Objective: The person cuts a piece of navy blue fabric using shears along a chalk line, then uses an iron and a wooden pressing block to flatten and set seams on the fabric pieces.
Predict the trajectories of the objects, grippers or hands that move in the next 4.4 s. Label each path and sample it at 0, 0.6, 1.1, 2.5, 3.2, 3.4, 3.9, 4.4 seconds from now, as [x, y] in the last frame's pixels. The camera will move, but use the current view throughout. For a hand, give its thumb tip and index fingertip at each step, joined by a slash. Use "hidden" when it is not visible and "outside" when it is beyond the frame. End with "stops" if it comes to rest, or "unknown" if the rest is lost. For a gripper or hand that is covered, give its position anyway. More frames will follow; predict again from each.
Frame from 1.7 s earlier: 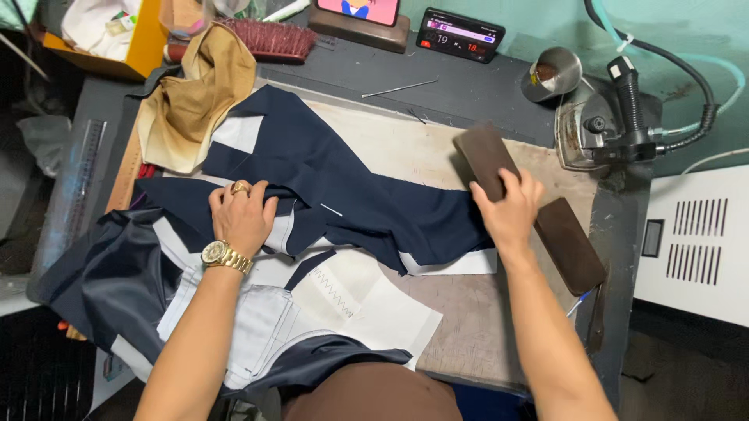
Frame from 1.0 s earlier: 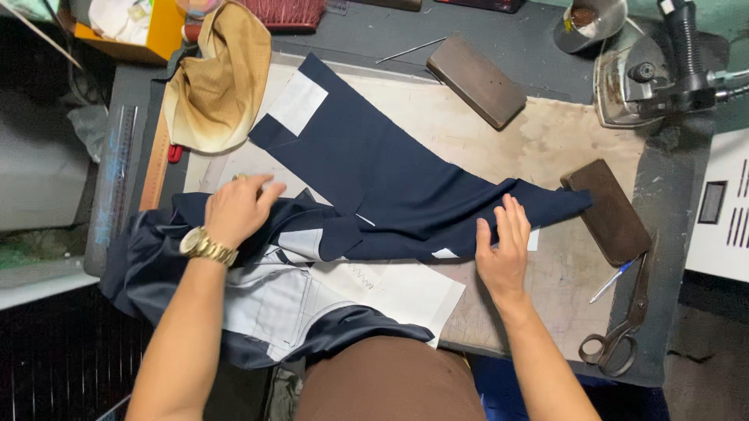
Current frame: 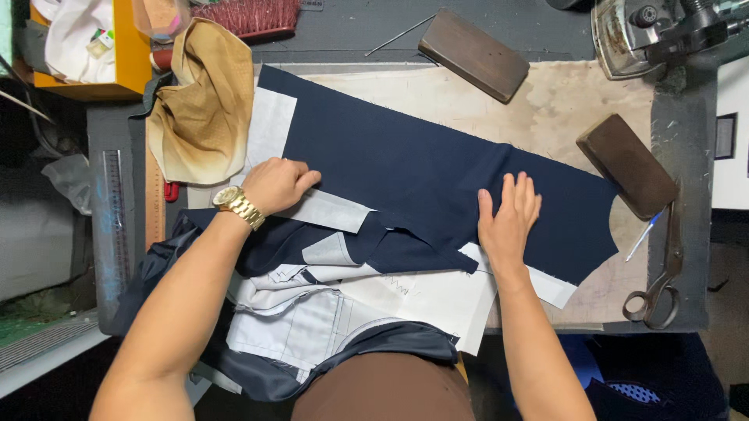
steel steam iron with black handle: [644, 29] [644, 29] [644, 29] [552, 154] [308, 146] [332, 116] [428, 193] [369, 174]
left hand: [322, 176]/[301, 195] [336, 147]/[330, 118] [341, 143]/[337, 122] [294, 151]/[290, 136] [313, 213]/[311, 205] [311, 218]/[310, 208] [309, 216]/[309, 205] [320, 214]/[320, 200]
right hand: [488, 195]/[510, 180] [457, 227]/[484, 202] [574, 144]/[596, 129] [572, 102]/[578, 117] [276, 135]/[303, 124] [301, 93]/[337, 92] [423, 211]/[451, 197] [352, 189]/[372, 170]

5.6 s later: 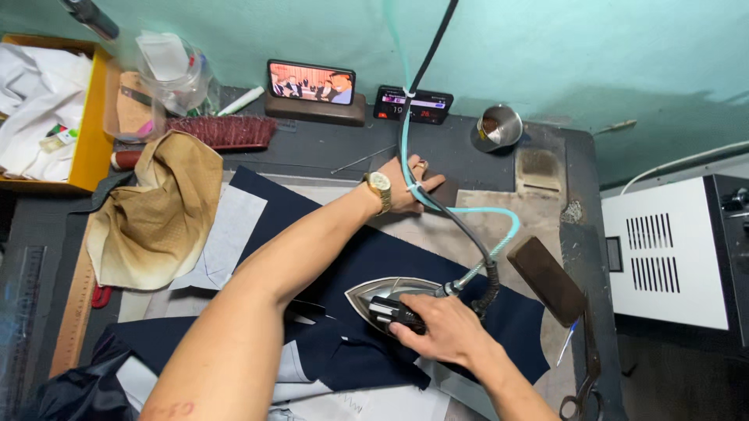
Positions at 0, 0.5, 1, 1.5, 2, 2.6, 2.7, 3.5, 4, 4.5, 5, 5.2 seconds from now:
navy jacket fabric with white interfacing: [316, 322] [316, 322] [316, 322] [316, 322] [299, 329] [297, 330] [297, 324] [299, 318] stops
brown wooden pressing block: [424, 191] [252, 207] [417, 243] [452, 214] [452, 214] [452, 214] [452, 214] [462, 215] [475, 298] [302, 237] [319, 220] [318, 220]
dark brown wooden pressing block: [548, 281] [548, 281] [548, 281] [548, 281] [548, 281] [548, 281] [548, 281] [551, 277] [534, 269] [472, 211] stops
steel steam iron with black handle: [398, 308] [382, 269] [564, 206] [563, 182] [572, 188] [572, 188] [572, 188] [572, 188] [572, 188] [572, 188] [556, 184] [581, 205]
left hand: [421, 211]/[440, 178] [280, 237]/[278, 188] [424, 269]/[447, 246] [316, 244]/[317, 229] [307, 250]/[295, 222] [281, 250]/[270, 222] [287, 250]/[279, 222] [442, 231]/[464, 206] [456, 318]/[479, 289] [304, 264]/[303, 227] [318, 250]/[317, 213] [317, 249]/[315, 213]
right hand: [394, 327]/[401, 304] [371, 254]/[381, 240] [571, 168]/[570, 187] [560, 206]/[570, 177] [426, 319]/[435, 294] [444, 299]/[457, 278] [445, 298]/[457, 276] [530, 285]/[542, 265] [518, 282]/[537, 265] [524, 210]/[539, 191] [568, 168]/[583, 143] [604, 185]/[607, 200]

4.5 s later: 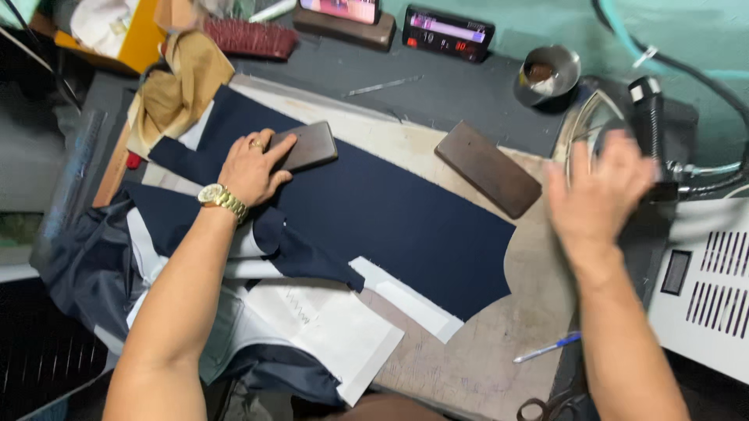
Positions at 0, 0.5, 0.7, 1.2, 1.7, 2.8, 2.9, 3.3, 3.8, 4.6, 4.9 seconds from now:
brown wooden pressing block: [293, 149] [311, 135] [311, 135] [305, 139] [301, 141] [301, 136] [302, 136] [305, 136] [303, 137] [306, 141] [412, 277]
steel steam iron with black handle: [603, 140] [613, 159] [642, 193] [353, 234] [411, 284] [388, 222] [389, 250] [424, 301] [436, 243] [467, 273] [536, 288]
left hand: [291, 176]/[296, 139] [305, 165]/[310, 128] [305, 164]/[309, 128] [296, 167]/[301, 131] [295, 165]/[297, 133] [296, 162]/[292, 125] [296, 162]/[292, 125] [298, 160]/[294, 125] [296, 163]/[292, 127] [308, 172]/[307, 132] [398, 292]/[428, 268]
right hand: [540, 174]/[565, 153] [636, 141]/[668, 109] [683, 174]/[682, 194] [332, 237]/[363, 228] [396, 293]/[419, 281] [369, 206]/[400, 209] [367, 252]/[398, 250] [403, 316]/[427, 303] [429, 225]/[455, 240] [454, 265]/[485, 272] [542, 257]/[558, 273]

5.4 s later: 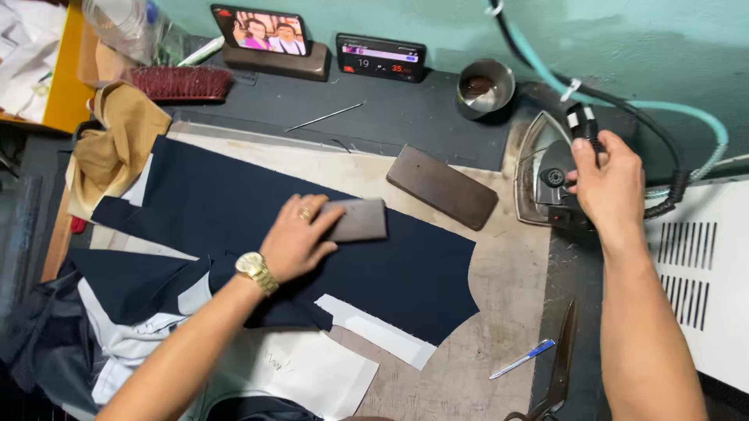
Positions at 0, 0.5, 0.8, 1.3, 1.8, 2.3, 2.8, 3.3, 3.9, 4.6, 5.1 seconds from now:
navy jacket fabric with white interfacing: [234, 263] [234, 263] [234, 263] [249, 258] [243, 250] [246, 252] [248, 251] [249, 248] [249, 248] [260, 251] [244, 259]
brown wooden pressing block: [343, 220] [300, 155] [309, 121] [305, 123] [305, 123] [305, 123] [305, 123] [315, 109] [376, 327] [389, 350] [389, 350]
dark brown wooden pressing block: [442, 187] [437, 184] [463, 167] [468, 175] [468, 175] [468, 175] [468, 175] [474, 175] [488, 284] [497, 287] [497, 287]
left hand: [335, 246]/[342, 210] [300, 182]/[290, 143] [290, 150]/[300, 120] [249, 186]/[249, 157] [228, 212]/[226, 184] [233, 208]/[233, 180] [256, 193]/[254, 164] [298, 134]/[307, 96] [339, 320]/[358, 306] [262, 184]/[257, 156] [231, 200]/[227, 179]
right hand: [572, 151]/[580, 155] [442, 207]/[450, 179] [441, 192]/[443, 174] [372, 229]/[387, 207] [276, 370]/[280, 362] [359, 224]/[377, 205] [357, 183]/[372, 165] [450, 215]/[467, 199] [447, 290]/[468, 273] [392, 198]/[408, 181] [393, 218]/[404, 202]

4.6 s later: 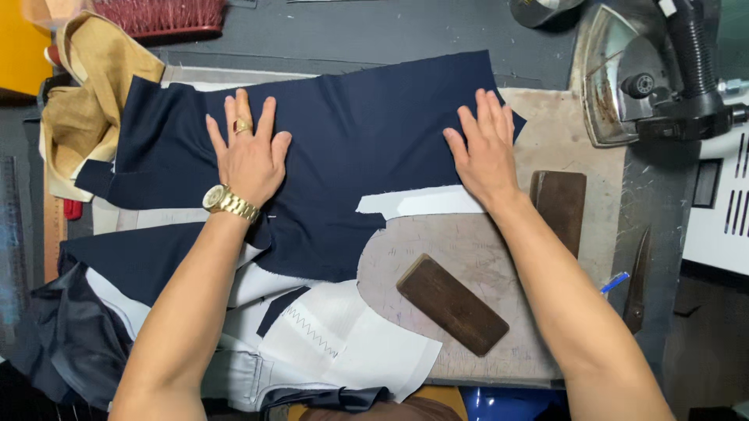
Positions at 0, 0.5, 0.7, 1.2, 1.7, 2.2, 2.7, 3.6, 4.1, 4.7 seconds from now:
navy jacket fabric with white interfacing: [293, 216] [278, 228] [266, 220] [259, 223] [267, 222] [274, 216] [277, 219] [264, 226] [266, 227] [275, 224]
left hand: [284, 136]/[271, 102] [253, 160]/[245, 133] [163, 233]/[149, 210] [139, 283]/[122, 293] [272, 196]/[277, 185] [285, 112]/[281, 78] [310, 133]/[300, 94] [317, 265]/[325, 252] [281, 217]/[290, 201] [325, 260]/[333, 250]
right hand: [440, 138]/[456, 115] [444, 160]/[455, 141] [387, 233]/[391, 215] [271, 264]/[276, 238] [305, 262]/[308, 248] [433, 155]/[451, 133] [431, 164]/[445, 139] [351, 339]/[355, 323] [400, 285]/[413, 265] [421, 172]/[442, 152]

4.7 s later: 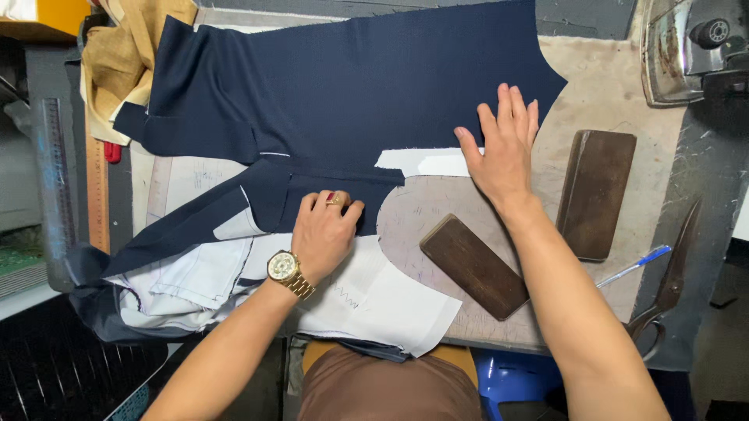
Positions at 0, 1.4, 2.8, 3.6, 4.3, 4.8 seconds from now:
brown wooden pressing block: [474, 267] [474, 267] [365, 166] [221, 120] [201, 165] [210, 163]
steel steam iron with black handle: [700, 41] [700, 41] outside [362, 182] [373, 180] [372, 172]
left hand: [353, 214]/[361, 204] [302, 145]/[306, 132] [371, 204]/[366, 163] [242, 160]/[200, 125] [211, 192]/[180, 166] [218, 190]/[189, 165]
right hand: [457, 127]/[481, 105] [392, 203]/[393, 186] outside [334, 195]/[372, 183] [348, 197]/[385, 184] [347, 185]/[385, 178]

